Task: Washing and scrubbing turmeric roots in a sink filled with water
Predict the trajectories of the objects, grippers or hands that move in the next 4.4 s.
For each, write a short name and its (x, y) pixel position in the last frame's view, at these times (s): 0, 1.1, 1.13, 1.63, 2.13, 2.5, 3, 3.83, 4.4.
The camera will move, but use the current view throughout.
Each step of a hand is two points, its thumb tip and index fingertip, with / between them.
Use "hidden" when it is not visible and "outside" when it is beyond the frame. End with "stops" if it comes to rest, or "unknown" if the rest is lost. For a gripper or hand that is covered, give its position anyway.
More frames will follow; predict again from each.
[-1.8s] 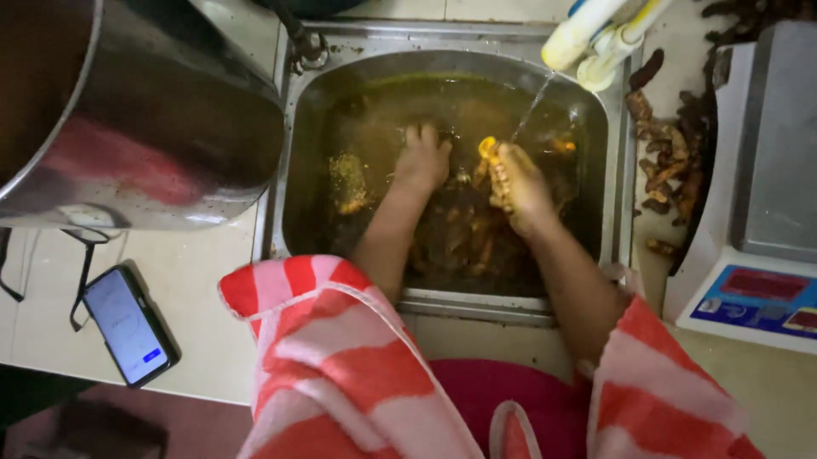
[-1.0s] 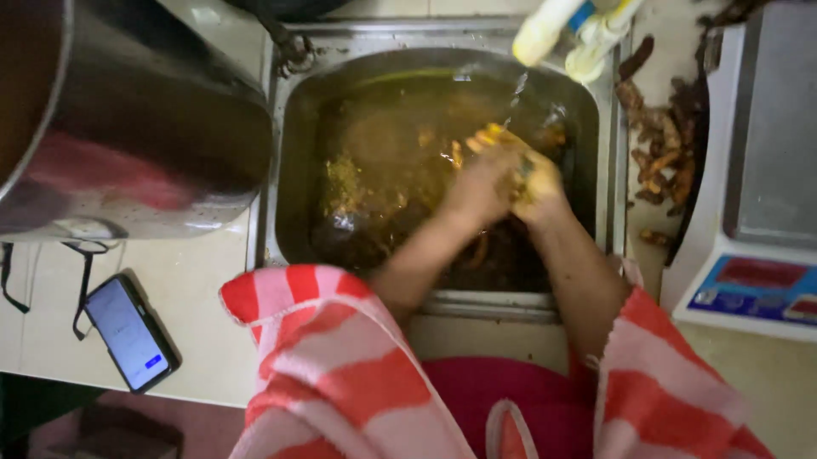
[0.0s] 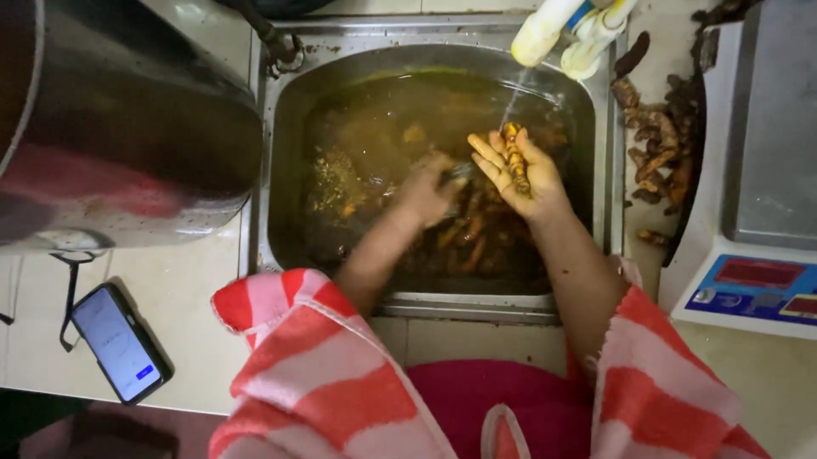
ridged orange turmeric root: (516, 158) (505, 191) (513, 194) (510, 164) (496, 187) (511, 197) (498, 178) (507, 181) hidden
steel wool scrubber: (453, 182) (506, 142) (518, 139) (409, 133) (490, 126) (516, 133) (496, 110) (508, 117) (551, 171)
left hand: (462, 184)/(458, 168) (507, 135)/(489, 119) (508, 143)/(487, 121) (422, 157)/(404, 130) (504, 138)/(486, 123) (530, 151)/(515, 145) (508, 112)/(486, 105) (521, 125)/(511, 120) (526, 155)/(518, 150)
right hand: (522, 128)/(501, 129) (490, 143)/(490, 156) (492, 139)/(490, 154) (531, 125)/(498, 143) (519, 134)/(497, 161) (518, 139)/(497, 141) (508, 139)/(489, 153) (502, 131)/(503, 152) (509, 158)/(516, 156)

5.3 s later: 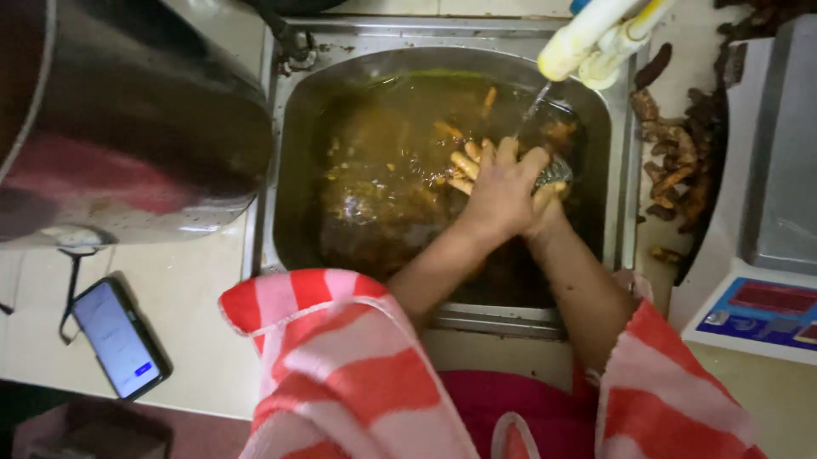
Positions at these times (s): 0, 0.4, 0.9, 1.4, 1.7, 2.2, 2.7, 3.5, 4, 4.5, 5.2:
ridged orange turmeric root: hidden hidden (521, 197) (518, 183) (522, 167) (507, 192) (521, 193) (506, 179) (504, 195) (505, 177) (503, 178)
steel wool scrubber: (550, 172) (554, 171) (529, 134) (508, 121) (413, 149) (513, 121) (522, 134) (411, 146) (503, 124) (416, 131) (440, 118)
left hand: (548, 184)/(537, 158) (562, 172)/(546, 164) (538, 157)/(524, 151) (519, 119)/(497, 112) (429, 155)/(402, 135) (523, 139)/(501, 127) (538, 150)/(517, 143) (435, 159)/(424, 144) (494, 134)/(487, 124) (430, 158)/(419, 136) (452, 135)/(439, 130)
right hand: (510, 144)/(499, 145) (519, 150)/(507, 153) (514, 152)/(503, 158) (521, 148)/(502, 155) (522, 141)/(499, 123) (501, 162)/(503, 181) (526, 143)/(513, 164) (540, 138)/(486, 134) (523, 149)/(498, 164) (520, 142)/(489, 149) (522, 147)/(498, 161)

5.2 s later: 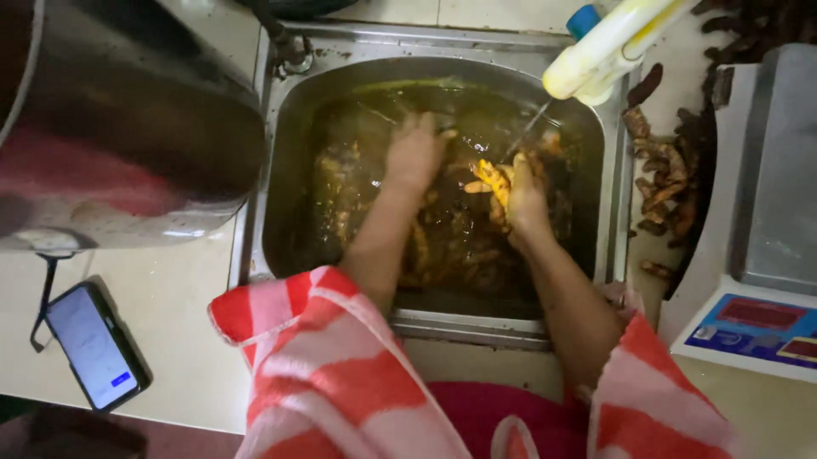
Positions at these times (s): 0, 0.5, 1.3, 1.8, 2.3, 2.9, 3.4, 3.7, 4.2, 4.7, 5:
ridged orange turmeric root: (498, 186) (482, 207) (484, 193) (495, 216) (492, 188) (485, 191) (488, 186) (488, 218) (502, 183) (494, 204) (490, 201)
steel wool scrubber: (437, 125) (490, 144) (453, 167) (487, 164) (430, 139) (470, 181) (462, 160) (488, 152) (433, 155) (496, 136) (489, 141)
left hand: (448, 142)/(435, 136) (487, 161)/(483, 144) (461, 153)/(450, 157) (488, 186)/(475, 164) (447, 157)/(424, 145) (477, 145)/(471, 148) (473, 117)/(457, 133) (496, 156)/(488, 139) (447, 172)/(429, 153) (503, 147)/(490, 128) (492, 149)/(477, 138)
right hand: (517, 156)/(493, 169) (488, 167)/(479, 161) (502, 167)/(491, 150) (501, 171)/(492, 174) (502, 162)/(502, 162) (502, 167)/(503, 162) (503, 162)/(509, 156) (497, 158)/(494, 165) (515, 153)/(486, 160) (498, 158)/(478, 173) (489, 161)/(475, 182)

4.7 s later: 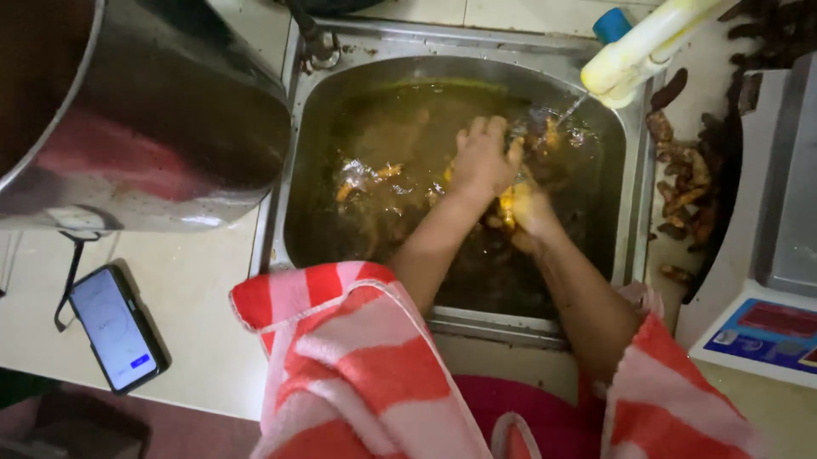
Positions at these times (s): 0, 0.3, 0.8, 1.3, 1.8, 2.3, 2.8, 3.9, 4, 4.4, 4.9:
ridged orange turmeric root: (508, 204) (504, 201) (502, 195) (506, 198) (509, 202) (521, 197) (514, 183) (534, 177) (532, 168) (533, 199) (541, 185)
steel wool scrubber: (513, 136) (506, 141) (468, 127) (527, 189) (491, 143) (505, 154) (442, 141) (517, 206) (503, 171) (529, 149) (535, 184)
left hand: (520, 147)/(507, 128) (508, 150)/(494, 138) (478, 137)/(460, 126) (531, 194)/(509, 164) (491, 158)/(482, 144) (510, 164)/(493, 140) (457, 151)/(433, 137) (536, 211)/(524, 193) (522, 187)/(511, 161) (531, 170)/(519, 155) (531, 186)/(522, 172)
right hand: (515, 158)/(494, 172) (505, 161)/(490, 181) (501, 158)/(483, 173) (507, 155)/(501, 169) (507, 163)/(502, 182) (527, 151)/(503, 163) (518, 159)/(511, 161) (536, 150)/(524, 134) (530, 146)/(514, 134) (533, 128)/(514, 137) (518, 153)/(517, 148)

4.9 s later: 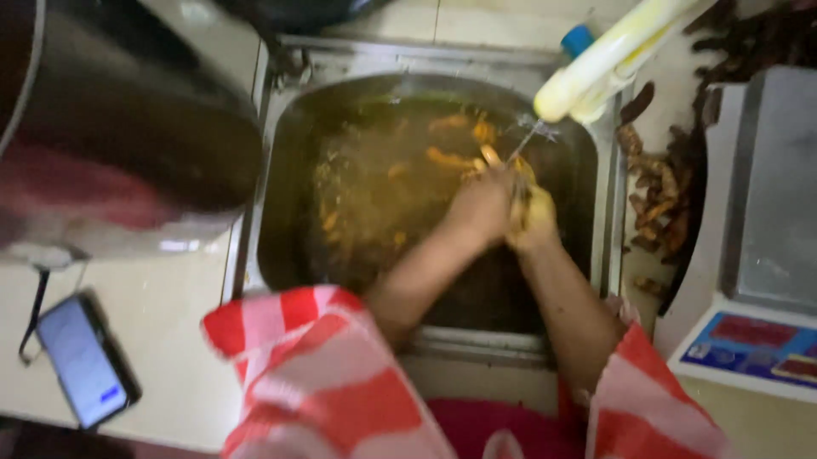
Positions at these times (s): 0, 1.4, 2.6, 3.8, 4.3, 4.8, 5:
ridged orange turmeric root: (522, 194) (511, 181) (536, 183) hidden (403, 199) hidden hidden
steel wool scrubber: (517, 193) (492, 187) (455, 179) (460, 243) (345, 206) (357, 211) (365, 212)
left hand: (513, 194)/(504, 180) (504, 200)/(495, 177) (463, 194)/(449, 175) (480, 253)/(462, 221) (361, 211)/(337, 202) (371, 215)/(355, 199) (379, 222)/(363, 202)
right hand: (498, 162)/(497, 157) (522, 149)/(500, 146) (561, 147)/(532, 144) (471, 195)/(457, 211) (407, 157)/(402, 152) outside/(184, 12) (417, 126)/(422, 133)

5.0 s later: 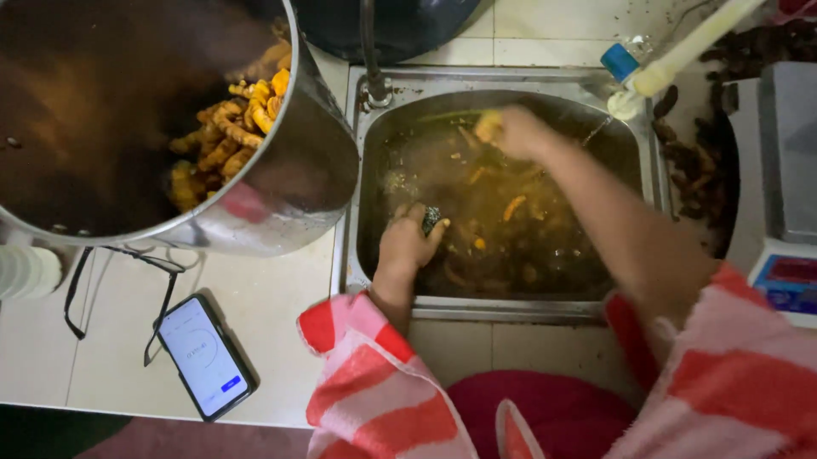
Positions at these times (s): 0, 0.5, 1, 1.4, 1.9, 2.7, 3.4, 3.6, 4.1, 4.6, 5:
steel wool scrubber: (430, 218) (430, 221) (429, 217) (425, 199) (524, 183) (521, 178) (513, 161) (510, 156) (518, 181) (557, 207) (547, 209)
handful of small turmeric roots: hidden hidden (514, 215) (527, 196) (535, 216) (527, 216) (524, 202) (523, 198) (534, 194) (536, 187) hidden
left hand: (446, 224)/(426, 210) (448, 224)/(427, 214) (445, 219)/(428, 211) (446, 210)/(422, 189) (529, 189)/(527, 160) (531, 170)/(513, 155) (540, 191)/(535, 178) (524, 152)/(506, 139) (528, 190)/(520, 170) (566, 214)/(555, 196) (557, 218)/(543, 212)
right hand: (483, 136)/(484, 143) (497, 202)/(485, 169) (520, 214)/(504, 195) (537, 175)/(507, 182) (508, 206)/(517, 189) (524, 178)/(513, 179) (526, 187)/(523, 197) (536, 163)/(516, 165) (536, 175)/(521, 161) (534, 179)/(523, 162) (545, 178)/(537, 158)

